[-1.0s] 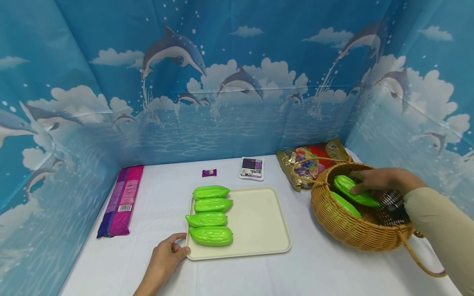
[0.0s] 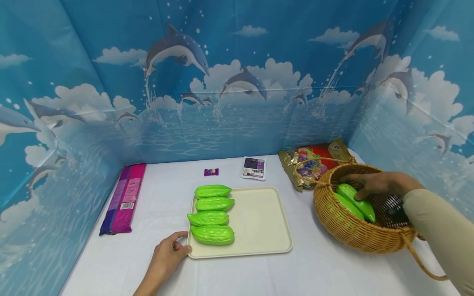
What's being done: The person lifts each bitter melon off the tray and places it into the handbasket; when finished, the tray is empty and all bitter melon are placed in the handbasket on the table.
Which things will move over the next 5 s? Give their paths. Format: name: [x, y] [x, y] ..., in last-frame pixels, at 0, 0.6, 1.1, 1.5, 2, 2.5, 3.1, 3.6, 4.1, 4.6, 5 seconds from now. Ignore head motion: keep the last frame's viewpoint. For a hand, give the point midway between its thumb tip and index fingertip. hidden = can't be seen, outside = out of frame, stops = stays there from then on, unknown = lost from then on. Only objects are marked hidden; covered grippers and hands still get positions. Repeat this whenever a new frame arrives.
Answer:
right hand: [353, 188] [352, 185] [353, 169] [338, 160] [297, 174] [239, 216] [217, 237] [219, 237] [221, 237] stops

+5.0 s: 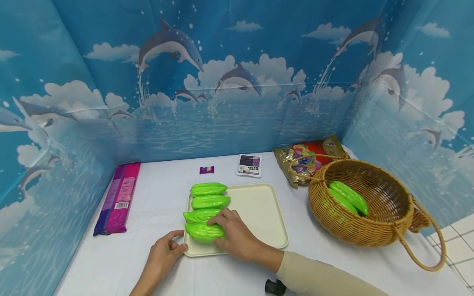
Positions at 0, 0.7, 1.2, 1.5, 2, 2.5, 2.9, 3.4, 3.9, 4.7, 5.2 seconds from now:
green bitter melon: [207, 231] [231, 198] [251, 186] [263, 181] [289, 173] [320, 166] [339, 169] [356, 177] [349, 194] [341, 197] [338, 198]
right hand: [218, 233] [241, 200] [261, 187] [273, 182] [298, 174] [327, 164] [343, 165] [359, 173] [349, 187] [339, 189] [336, 193]

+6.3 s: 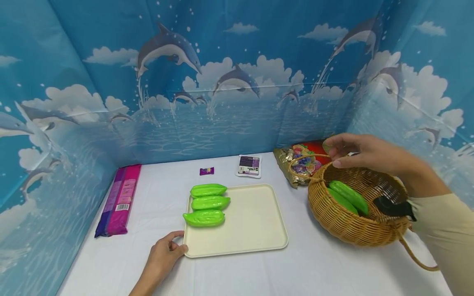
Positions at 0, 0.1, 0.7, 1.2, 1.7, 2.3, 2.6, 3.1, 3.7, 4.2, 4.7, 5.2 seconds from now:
green bitter melon: [204, 218] [204, 218] [204, 218] [204, 218] [203, 218] [203, 218] [203, 220] [201, 222] [203, 217] [213, 203] [235, 185] [264, 168]
right hand: [334, 153] [325, 151] [266, 169] [233, 193] [215, 211] [212, 217] [213, 218] [213, 220] [215, 216] [225, 204] [245, 186] [274, 169]

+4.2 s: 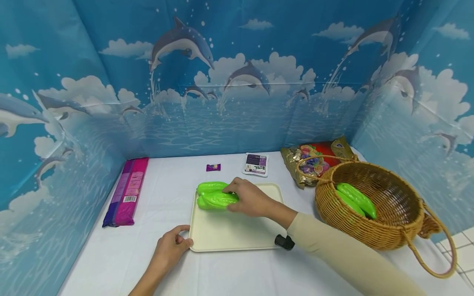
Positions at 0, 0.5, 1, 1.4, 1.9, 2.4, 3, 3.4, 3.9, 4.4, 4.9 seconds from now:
green bitter melon: [220, 199] [243, 183] [274, 166] [302, 163] [332, 160] [354, 176] [361, 193] [354, 199] stops
right hand: [233, 200] [253, 184] [283, 168] [307, 161] [337, 157] [358, 169] [361, 185] [351, 190] [350, 191] [360, 181] [347, 155]

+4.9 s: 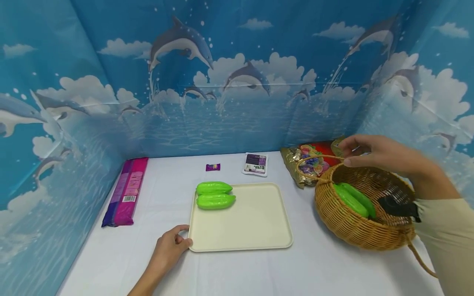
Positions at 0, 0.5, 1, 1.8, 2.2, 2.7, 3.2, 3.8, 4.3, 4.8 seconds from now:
green bitter melon: [216, 201] [216, 201] [216, 201] [215, 201] [215, 202] [215, 203] [214, 201] [231, 185] [257, 167] [296, 157]
right hand: [347, 156] [295, 155] [249, 172] [223, 197] [222, 200] [223, 202] [222, 201] [240, 186] [266, 166] [304, 155]

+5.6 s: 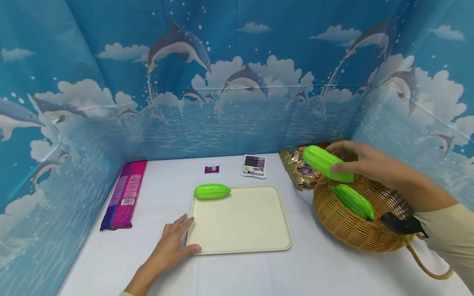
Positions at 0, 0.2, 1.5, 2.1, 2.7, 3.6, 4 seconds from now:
green bitter melon: [328, 164] [331, 165] [362, 187] [356, 190] [355, 194] stops
right hand: [335, 158] [338, 159] [364, 177] [356, 178] [354, 181] [315, 145] [258, 165]

